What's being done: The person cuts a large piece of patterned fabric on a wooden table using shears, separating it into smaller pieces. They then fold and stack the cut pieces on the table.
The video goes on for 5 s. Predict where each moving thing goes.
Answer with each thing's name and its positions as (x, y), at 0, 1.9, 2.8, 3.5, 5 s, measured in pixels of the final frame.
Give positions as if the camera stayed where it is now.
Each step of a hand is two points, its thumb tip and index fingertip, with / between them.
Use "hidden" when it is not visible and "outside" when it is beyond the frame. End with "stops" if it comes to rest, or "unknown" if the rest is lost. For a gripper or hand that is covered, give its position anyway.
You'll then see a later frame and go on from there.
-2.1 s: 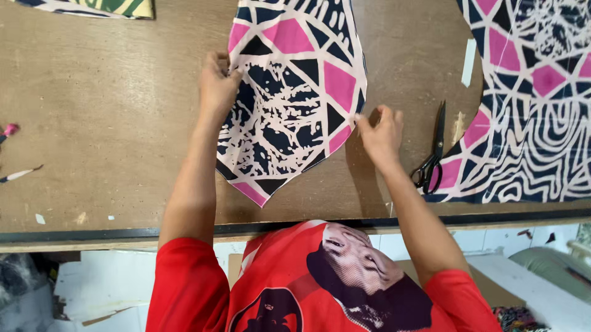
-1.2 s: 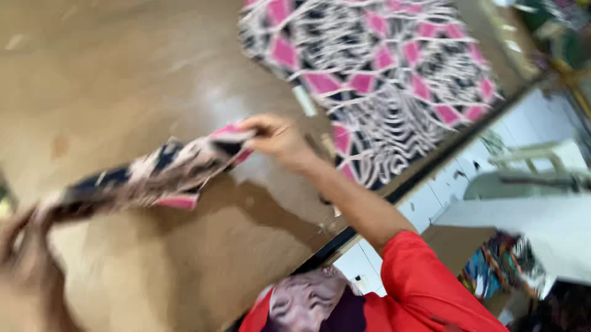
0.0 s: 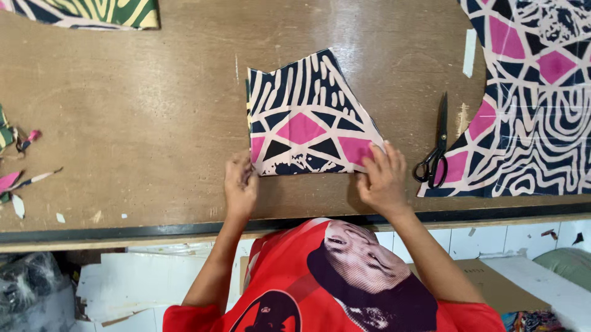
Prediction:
pink and navy cut fabric piece with splatter motif: (307, 120) (261, 50) (262, 83) stops
pink and navy cut fabric piece with wavy stripes: hidden outside (162, 101) (242, 136) (295, 90)
left hand: (254, 175)/(249, 155) outside (183, 140)/(175, 115) (208, 132)/(196, 119) (260, 152)/(258, 145)
right hand: (365, 177)/(365, 162) (291, 136)/(305, 108) (288, 131)/(292, 118) (270, 153)/(267, 152) (301, 145)/(298, 145)

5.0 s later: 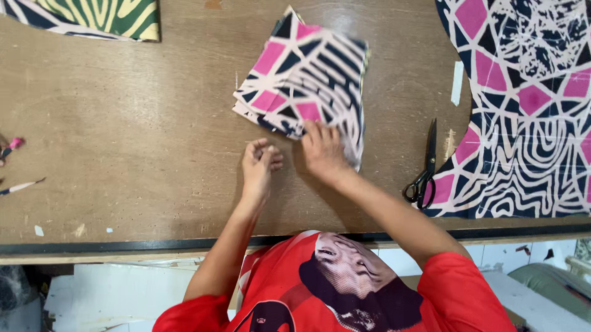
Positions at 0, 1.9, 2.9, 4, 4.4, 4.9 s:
black tailor's shears: (428, 171) (428, 171) (404, 163) (259, 168) stops
right hand: (312, 142)/(309, 142) (343, 171)/(354, 163) (371, 172)/(385, 166) (375, 230)/(377, 221) (427, 238)/(427, 233) (412, 237)/(414, 233)

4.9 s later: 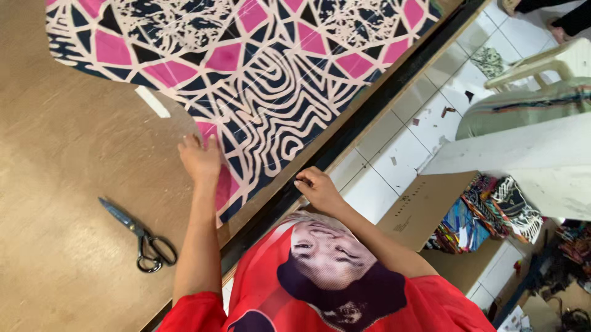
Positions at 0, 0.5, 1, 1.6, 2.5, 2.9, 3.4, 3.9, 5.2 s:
large pink and navy patterned fabric: (254, 60) (245, 52) (258, 44) (257, 51) (243, 37) (254, 17) (267, 49) (262, 67) (262, 56)
left hand: (214, 139)/(197, 138) (207, 150)/(186, 157) (199, 161)/(193, 161) (204, 181)/(200, 174) (197, 188)/(180, 185) (206, 197)/(192, 185) (208, 204)/(187, 190) (200, 192)/(180, 183) (198, 173)/(197, 171)
right hand: (298, 184)/(300, 179) (266, 126)/(264, 112) (219, 141)/(201, 108) (212, 138)/(200, 111) (199, 120)/(184, 97) (142, 97)/(118, 64) (236, 90)/(217, 62) (254, 154)/(238, 147) (243, 158)/(242, 157)

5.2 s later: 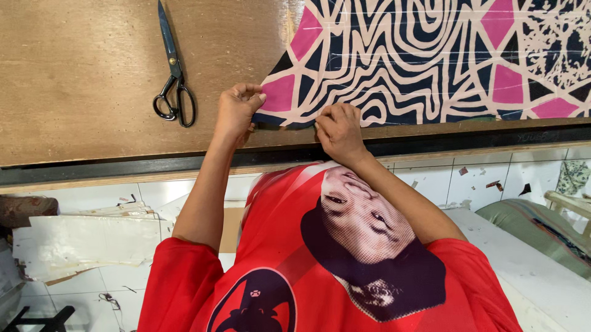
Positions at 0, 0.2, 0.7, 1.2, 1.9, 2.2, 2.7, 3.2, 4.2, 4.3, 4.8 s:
black tailor's shears: (175, 69) (175, 69) (175, 69) (175, 69) (175, 69) (175, 69) (175, 69) (175, 69) (175, 69) (175, 69) (238, 129)
large pink and navy patterned fabric: (434, 55) (433, 55) (454, 57) (452, 42) (518, 71) stops
left hand: (265, 94)/(264, 90) (267, 97)/(264, 97) (263, 108)/(259, 105) (278, 101)/(279, 84) (284, 157)/(291, 144) (286, 160)/(288, 147) (257, 133)/(255, 124) (282, 141)/(280, 128) (250, 161)/(245, 154) (230, 149)/(218, 144) (224, 128)/(213, 131)
right hand: (318, 125)/(318, 123) (322, 122)/(323, 121) (330, 122)/(337, 114) (303, 140)/(310, 138) (380, 156)/(386, 148) (429, 164)/(434, 156) (512, 131)/(521, 128) (541, 126)/(554, 120) (470, 154)/(475, 150) (441, 175)/(446, 170) (410, 183)/(411, 180)

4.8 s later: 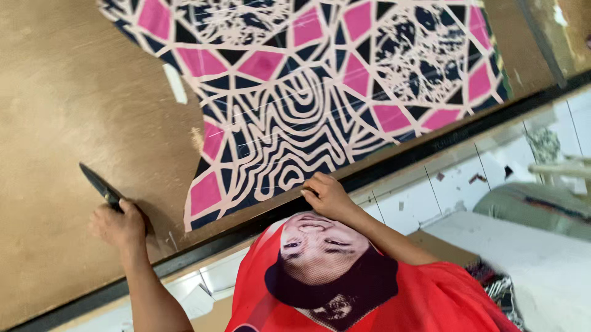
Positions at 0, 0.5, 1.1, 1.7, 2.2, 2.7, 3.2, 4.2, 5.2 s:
black tailor's shears: (111, 196) (314, 163) (321, 160) (329, 68) (344, 56) (361, 81) stops
large pink and navy patterned fabric: (319, 65) (319, 65) (319, 65) (319, 65) (319, 65) (319, 65) (319, 65) (332, 73) (337, 85)
left hand: (124, 201)/(114, 207) (304, 184)/(301, 174) (309, 183)/(309, 175) (286, 188)/(284, 174) (290, 185)/(288, 171) (285, 184)/(284, 171) (361, 159)/(365, 150) (445, 140)/(464, 133) (456, 131)/(464, 132)
right hand: (303, 193)/(306, 190) (308, 179)/(294, 174) (318, 161)/(316, 167) (324, 77)/(333, 77) (336, 62)/(342, 64) (383, 121)/(387, 118) (443, 158)/(450, 155) (446, 175)/(451, 173) (462, 166)/(474, 147)

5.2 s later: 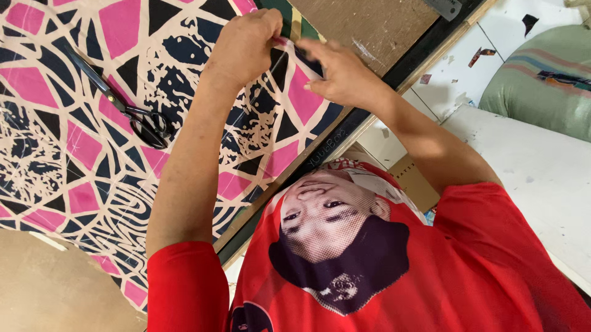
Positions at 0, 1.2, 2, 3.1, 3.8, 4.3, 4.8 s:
large pink and navy patterned fabric: (120, 124) (116, 139) (104, 148) (89, 143) (83, 156) (93, 146) (69, 173)
right hand: (306, 86)/(302, 42) (331, 93)/(321, 65) (325, 95)/(315, 65) (328, 98)/(325, 68) (309, 99)/(295, 86) (291, 113)/(269, 107) (267, 147)/(255, 148)

